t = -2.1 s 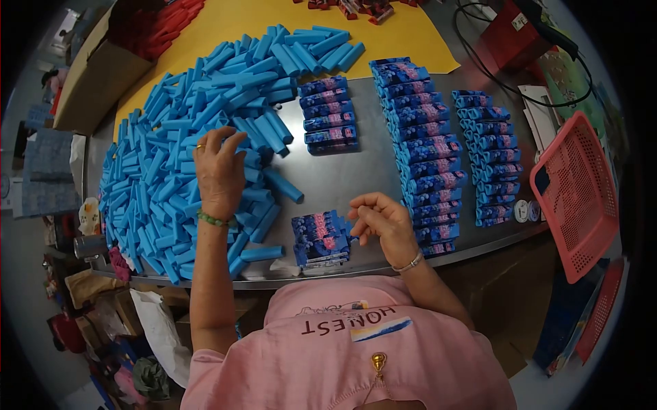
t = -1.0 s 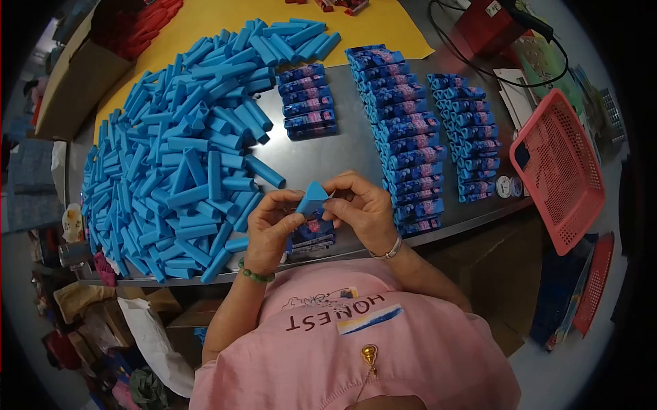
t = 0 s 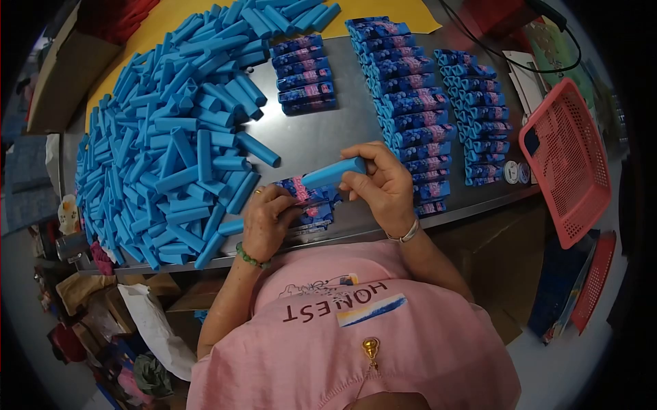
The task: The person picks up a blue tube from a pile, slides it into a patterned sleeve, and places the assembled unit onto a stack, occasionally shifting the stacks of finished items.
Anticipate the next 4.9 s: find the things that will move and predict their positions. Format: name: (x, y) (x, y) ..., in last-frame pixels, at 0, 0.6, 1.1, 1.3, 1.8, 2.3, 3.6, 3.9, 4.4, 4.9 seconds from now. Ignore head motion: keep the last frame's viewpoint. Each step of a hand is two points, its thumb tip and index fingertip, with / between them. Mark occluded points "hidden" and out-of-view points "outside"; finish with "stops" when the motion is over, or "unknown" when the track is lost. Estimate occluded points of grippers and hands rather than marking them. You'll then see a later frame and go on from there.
blue triangular tube: (335, 173) (338, 173) (341, 171) (341, 171) (336, 173) (304, 189) (310, 117) stops
blue and pink patterned sleeve: hidden hidden (304, 211) (301, 206) (300, 196) (304, 189) (310, 117) stops
blue triangular tube: (258, 149) (258, 149) (258, 149) (258, 149) (258, 149) (258, 149) (260, 148) (268, 150) (307, 179) (308, 185)
left hand: (296, 215)/(292, 202) (291, 208)/(289, 201) (286, 208)/(287, 199) (283, 202)/(280, 195) (291, 208)/(292, 201) (298, 200)/(300, 180) (248, 157)/(260, 145) (263, 162)/(270, 142) (300, 197)/(294, 175) (290, 197)/(283, 183)
right hand: (345, 177)/(344, 156) (350, 172)/(350, 153) (361, 161)/(356, 145) (363, 161)/(358, 145) (353, 160)/(346, 148) (328, 172)/(317, 168) (337, 176)/(328, 174) (339, 180)/(331, 177) (327, 181)/(323, 169) (325, 184)/(321, 167)

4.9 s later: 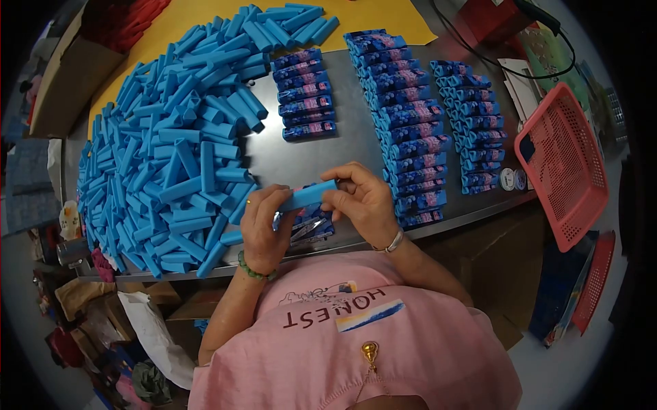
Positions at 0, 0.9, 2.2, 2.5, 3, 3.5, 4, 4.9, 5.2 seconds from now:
blue triangular tube: (308, 196) (330, 184) (316, 205) (336, 178) (339, 182) (312, 198) (311, 201) (312, 142) (312, 142)
blue and pink patterned sleeve: hidden (296, 201) (296, 192) (287, 195) (295, 201) (303, 202) (311, 201) (312, 142) (312, 142)
left hand: (290, 208)/(285, 194) (288, 216)/(280, 209) (285, 205)/(282, 204) (278, 206)/(277, 203) (282, 212)/(282, 205) (301, 217)/(302, 201) (308, 212)/(308, 193) (259, 129)/(260, 114) (231, 127)/(236, 114)
right hand: (325, 195)/(321, 179) (351, 181)/(351, 167) (335, 198)/(332, 186) (365, 166)/(358, 156) (361, 167)/(356, 159) (332, 184)/(323, 174) (333, 184)/(323, 182) (346, 182)/(338, 178) (344, 187)/(334, 184)

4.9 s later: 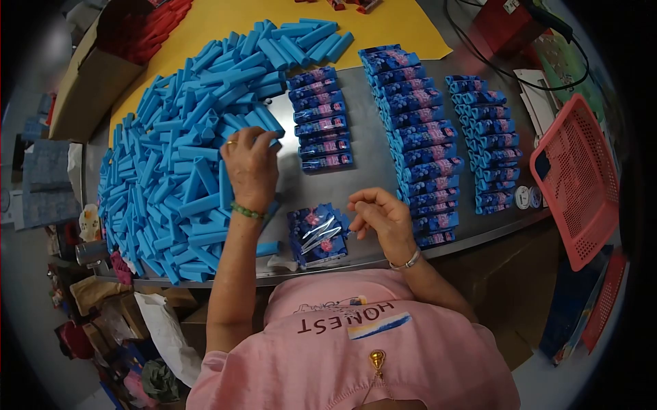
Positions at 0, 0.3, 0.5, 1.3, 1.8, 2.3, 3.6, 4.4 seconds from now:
blue triangular tube: hidden hidden hidden hidden (211, 253) (199, 273) (288, 267) (329, 223)
left hand: (275, 150)/(275, 137) (249, 147)/(253, 134) (248, 144)/(250, 135) (244, 132)/(246, 130) (199, 269)/(168, 250) (215, 263)/(194, 251) (289, 257)/(290, 235) (303, 233)/(288, 220)
right hand: (358, 206)/(351, 200) (355, 211)/(347, 207) (355, 211)/(346, 207) (320, 229)/(314, 225) (248, 208)/(245, 205) (197, 255)/(200, 224) (318, 250)/(311, 242) (357, 215)/(352, 202)

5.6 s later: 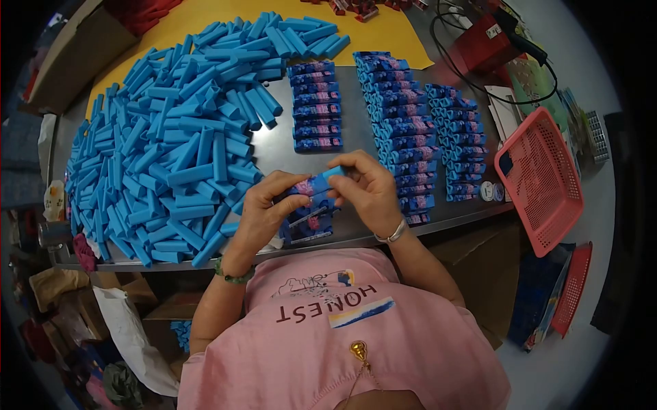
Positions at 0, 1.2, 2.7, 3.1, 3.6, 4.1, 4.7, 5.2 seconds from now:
blue triangular tube: (318, 182) (316, 122) stops
blue and pink patterned sleeve: (308, 187) (316, 122) stops
blue triangular tube: hidden hidden (286, 167) (323, 161) (341, 174) (343, 163) (300, 167) (293, 176)
blue and pink patterned sleeve: hidden hidden hidden hidden (298, 193) (292, 176) (286, 172) (293, 176)
left hand: (306, 199)/(309, 183) (220, 168)/(218, 148) (292, 185)/(283, 158) (301, 196)/(285, 171) (288, 204)/(285, 198) (276, 184)/(276, 181) (281, 181)/(280, 169) (289, 185)/(286, 170)
right hand: (334, 178)/(329, 165) (330, 124)/(335, 115) (306, 176)/(297, 168) (334, 163)/(334, 150) (357, 171)/(356, 161) (369, 151)/(361, 143) (328, 154)/(318, 148) (319, 167)/(311, 157)

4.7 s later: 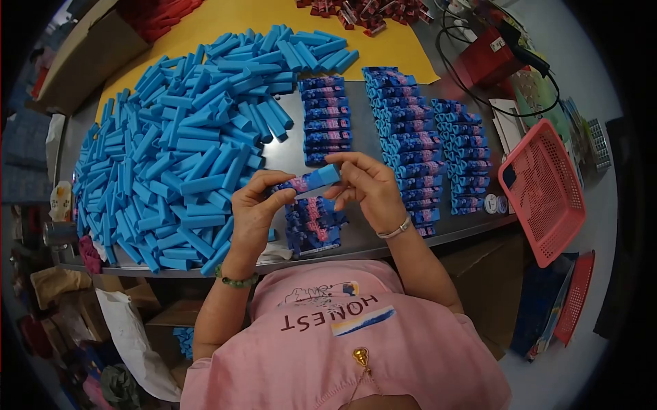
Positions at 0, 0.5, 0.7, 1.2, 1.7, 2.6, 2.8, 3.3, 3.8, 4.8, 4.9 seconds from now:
blue triangular tube: (312, 180) (305, 189) (312, 195) (330, 170) stops
blue and pink patterned sleeve: (298, 186) (305, 189) (312, 195) (330, 170) stops
blue triangular tube: hidden hidden hidden hidden (299, 185) (308, 194) (339, 182) (340, 190) (349, 191) (336, 189) (318, 194)
blue and pink patterned sleeve: hidden hidden hidden hidden hidden hidden hidden (307, 217) (309, 223) (304, 200) (306, 197)
left hand: (294, 194)/(292, 182) (301, 198)/(298, 184) (307, 205)/(305, 189) (239, 179)/(226, 175) (286, 200)/(280, 180) (308, 207)/(304, 183) (307, 221)/(297, 200) (304, 236)/(299, 227) (296, 225)/(293, 221) (299, 215)/(301, 201) (303, 211)/(304, 194)
right hand: (339, 169)/(329, 163) (330, 181)/(323, 171) (326, 197)/(325, 180) (345, 173)/(349, 165) (313, 190)/(313, 169) (323, 196)/(322, 181) (356, 181)/(356, 169) (360, 186)/(359, 175) (370, 187)/(368, 177) (350, 182)/(348, 174) (337, 189)/(338, 177)

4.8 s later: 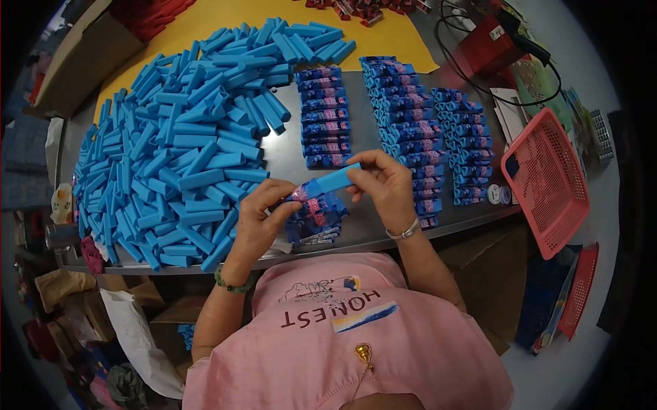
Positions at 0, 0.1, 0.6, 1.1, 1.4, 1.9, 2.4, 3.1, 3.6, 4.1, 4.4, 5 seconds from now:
blue triangular tube: (334, 180) (316, 186) (304, 190) (321, 175) (324, 141) (328, 146) stops
blue and pink patterned sleeve: (302, 193) (303, 189) (304, 190) (321, 175) (324, 141) (328, 146) stops
blue triangular tube: hidden hidden hidden hidden hidden hidden (204, 180) (209, 175) (291, 186) (340, 173) (344, 181) (349, 178)
blue and pink patterned sleeve: hidden hidden hidden hidden hidden hidden hidden hidden hidden (316, 203) (312, 202) (302, 194)
left hand: (297, 208)/(298, 194) (300, 204)/(301, 186) (306, 204)/(304, 182) (300, 201)/(292, 175) (247, 191)/(248, 173) (193, 180)/(195, 172) (207, 185)/(204, 176) (197, 190)/(195, 174) (282, 200)/(293, 186) (312, 222)/(307, 201) (307, 224)/(306, 213) (294, 200)/(293, 201)
right hand: (348, 173)/(346, 164) (335, 180)/(336, 168) (330, 177)/(319, 172) (338, 181)/(336, 171) (342, 143)/(347, 133) (342, 171)/(343, 167) (320, 186)/(320, 185) (324, 187)/(320, 184) (324, 188)/(323, 175) (354, 169)/(355, 159) (359, 177)/(358, 165) (372, 165)/(365, 157)

